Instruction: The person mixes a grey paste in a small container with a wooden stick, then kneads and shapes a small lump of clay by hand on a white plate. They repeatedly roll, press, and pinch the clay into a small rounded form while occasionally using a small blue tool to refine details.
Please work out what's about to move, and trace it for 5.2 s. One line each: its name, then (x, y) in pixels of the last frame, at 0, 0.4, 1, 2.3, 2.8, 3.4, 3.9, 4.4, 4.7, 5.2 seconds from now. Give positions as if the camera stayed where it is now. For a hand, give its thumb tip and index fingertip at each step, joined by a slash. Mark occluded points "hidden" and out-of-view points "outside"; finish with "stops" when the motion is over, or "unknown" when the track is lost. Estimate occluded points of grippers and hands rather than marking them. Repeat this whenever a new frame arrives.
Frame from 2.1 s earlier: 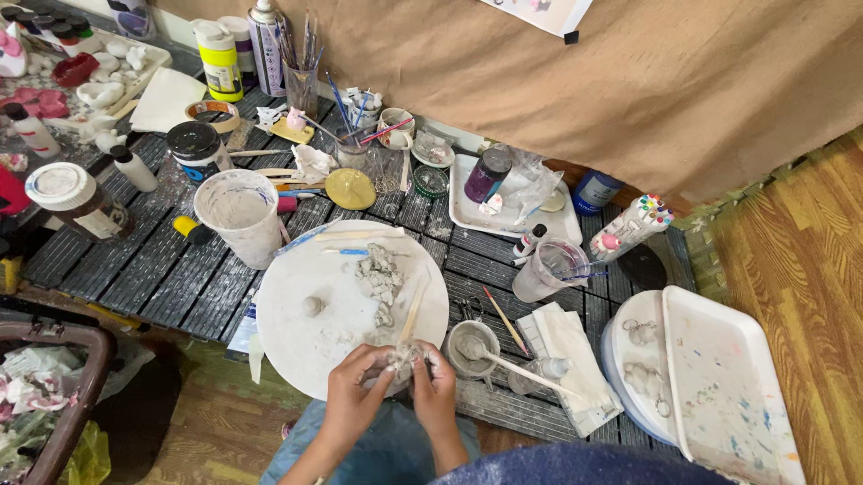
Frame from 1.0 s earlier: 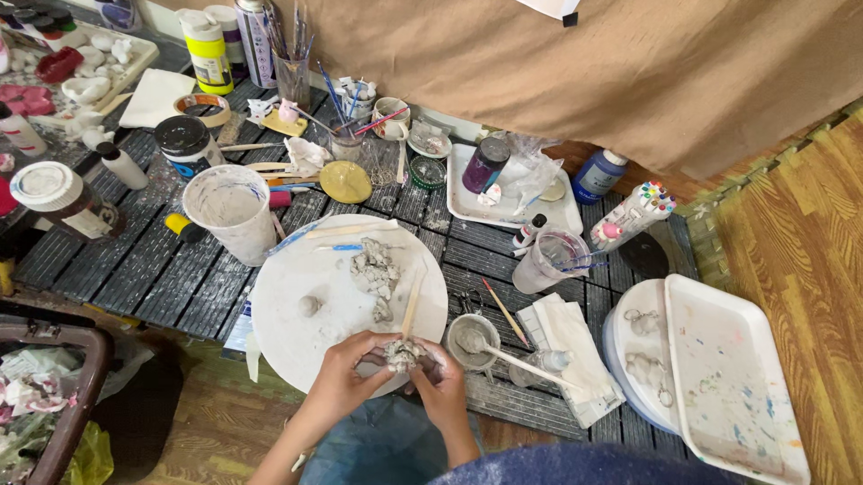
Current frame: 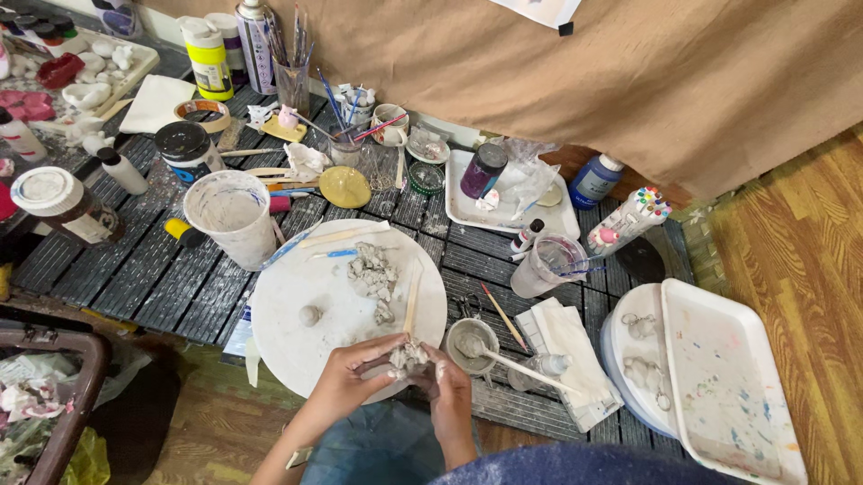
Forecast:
left hand: (392, 380)/(404, 340) (391, 384)/(406, 349) (389, 380)/(399, 353) (392, 365)/(403, 348) (407, 372)/(402, 344) (396, 364)/(404, 336) (400, 362)/(390, 325) (387, 378)/(399, 355) (400, 368)/(407, 353) (411, 383)/(411, 349)
right hand: (442, 362)/(425, 349) (421, 362)/(423, 351) (410, 364)/(399, 350) (405, 366)/(414, 328) (422, 354)/(420, 336) (431, 360)/(428, 329) (428, 361)/(422, 328) (415, 388)/(423, 338) (415, 373)/(410, 345) (424, 354)/(418, 338)

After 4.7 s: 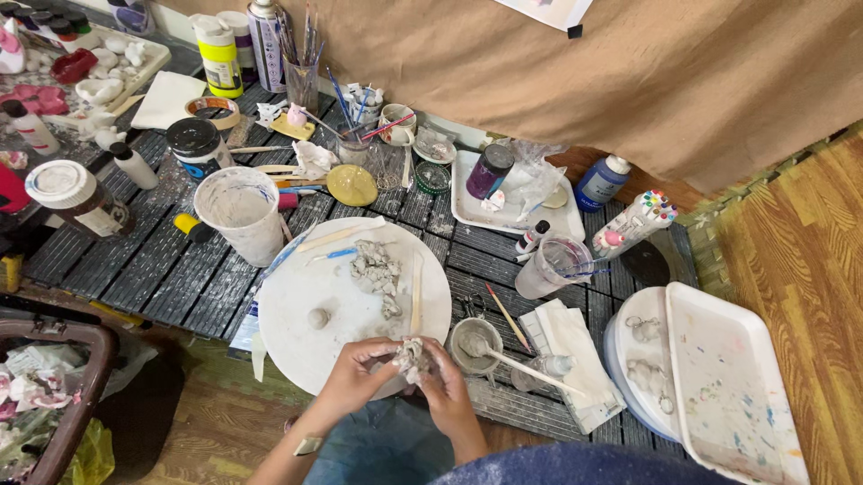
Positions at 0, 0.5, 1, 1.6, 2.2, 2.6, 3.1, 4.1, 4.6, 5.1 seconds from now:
rough grey clay lump: (411, 358) (420, 352) (427, 356) (427, 360) (407, 341) (413, 347) (410, 355) (420, 357) stops
left hand: (402, 365)/(409, 350) (412, 380)/(413, 346) (413, 374)/(420, 341) (412, 371)/(421, 351) (395, 351)/(397, 329) (412, 377)/(404, 328) (407, 379)/(401, 335) (406, 369)/(407, 348) (406, 371)/(403, 348) (404, 371)/(410, 343)
right hand: (417, 370)/(412, 342) (426, 351)/(419, 335) (469, 349)/(436, 337) (431, 361)/(431, 350) (427, 364)/(430, 336) (427, 366)/(426, 350) (422, 369)/(418, 346) (425, 364)/(427, 340) (428, 356)/(422, 343) (450, 361)/(427, 347)

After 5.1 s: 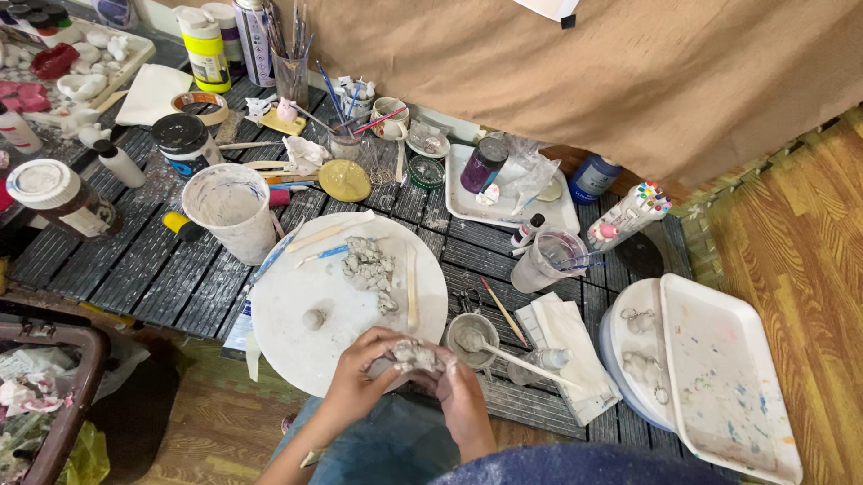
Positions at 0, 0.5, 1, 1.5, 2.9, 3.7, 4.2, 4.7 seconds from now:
left hand: (402, 370)/(408, 341) (401, 369)/(407, 344) (402, 369)/(405, 350) (396, 366)/(399, 344) (396, 365)/(397, 332) (393, 366)/(397, 335) (384, 363)/(391, 335) (404, 377)/(401, 340)
right hand: (448, 359)/(424, 345) (424, 363)/(423, 340) (429, 356)/(423, 338) (431, 359)/(419, 340) (419, 363)/(425, 362) (421, 341)/(412, 331) (451, 340)/(418, 333) (431, 349)/(403, 326)

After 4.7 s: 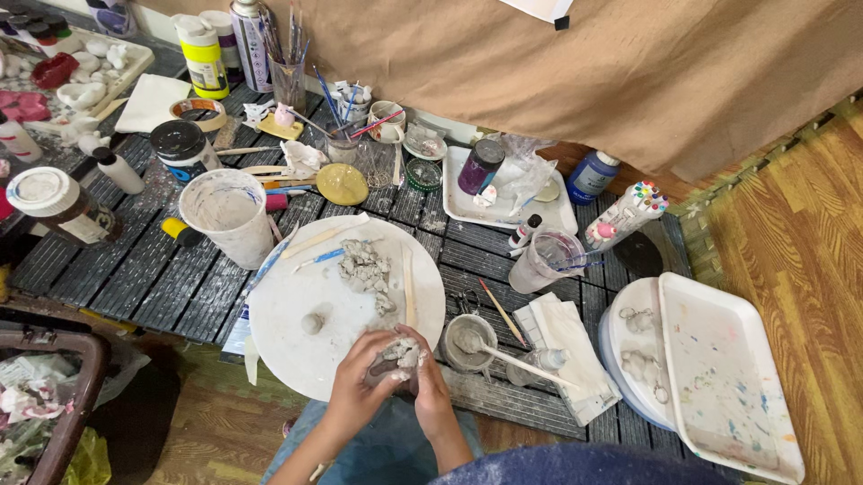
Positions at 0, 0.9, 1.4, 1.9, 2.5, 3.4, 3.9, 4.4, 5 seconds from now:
rough grey clay lump: (402, 353) (413, 355) (425, 364) (425, 372) (421, 360) (410, 369) (419, 370) (407, 353) (394, 357)
left hand: (401, 377)/(398, 340) (407, 370)/(407, 343) (418, 388)/(420, 360) (417, 392)/(416, 350) (408, 380)/(411, 346) (401, 380)/(406, 353) (410, 391)/(416, 357) (391, 367)/(400, 341) (393, 363)/(394, 342)
right hand: (427, 348)/(399, 326) (425, 355)/(423, 334) (442, 358)/(424, 343) (435, 368)/(428, 355) (457, 363)/(428, 335) (445, 365)/(416, 351) (432, 361)/(419, 351) (433, 358)/(425, 337) (417, 351)/(414, 346)

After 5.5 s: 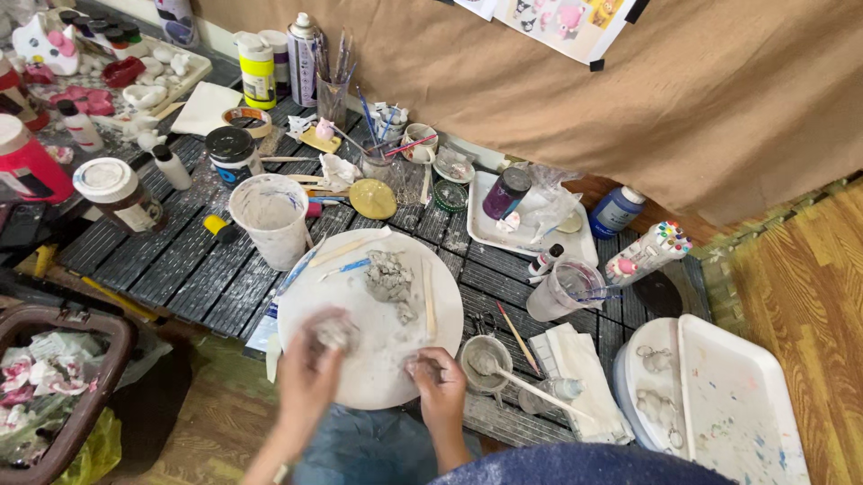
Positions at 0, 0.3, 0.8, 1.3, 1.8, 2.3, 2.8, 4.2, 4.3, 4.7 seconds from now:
rough grey clay lump: (333, 333) (316, 305) (328, 301) stops
small smooth grey clay ball: (341, 331) (341, 331) (341, 331) (341, 331) (352, 337) (383, 335) stops
tiny pinch of grey clay: (411, 364) (415, 353) (388, 348) (396, 345) (392, 338) (412, 336) (411, 340) (412, 343) (414, 346) (422, 344)
left hand: (341, 345)/(337, 316) (320, 314)/(320, 297) (333, 316)/(331, 289) (343, 361)/(351, 320) (349, 352)/(351, 323) (382, 352)/(380, 323) (381, 351)/(380, 319) (391, 360)/(385, 320) (393, 360)/(386, 321) (401, 364)/(400, 323)
right hand: (416, 363)/(417, 356) (414, 352)/(415, 341) (389, 348)/(383, 341) (394, 341)/(391, 338) (398, 337)/(391, 331) (420, 338)/(411, 330) (412, 342)/(409, 327) (421, 339)/(418, 334) (416, 341)/(416, 333) (430, 340)/(428, 339)

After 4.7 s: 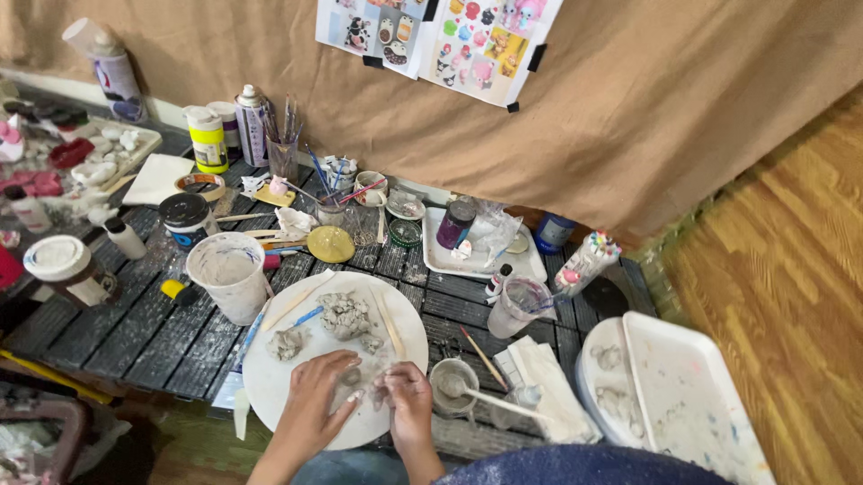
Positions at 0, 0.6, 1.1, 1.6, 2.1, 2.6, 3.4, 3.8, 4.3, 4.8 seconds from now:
tiny pinch of grey clay: (382, 381) (416, 369) (399, 376) (354, 400) (235, 390) (225, 382) (295, 395) (348, 409) (358, 417) (386, 406)
left hand: (361, 402)/(356, 361) (405, 390)/(410, 357) (395, 388)/(398, 368) (351, 407)/(357, 389) (238, 393)/(235, 377) (227, 387)/(213, 360) (298, 397)/(297, 381) (347, 413)/(340, 398) (357, 422)/(347, 384) (328, 413)/(329, 388)
right hand: (389, 377)/(387, 376) (421, 374)/(422, 362) (410, 385)/(413, 371) (378, 393)/(375, 387) (334, 337)/(329, 317) (306, 361)/(281, 355) (341, 396)/(330, 383) (361, 403)/(351, 388) (361, 414)/(360, 405) (386, 402)/(385, 389)

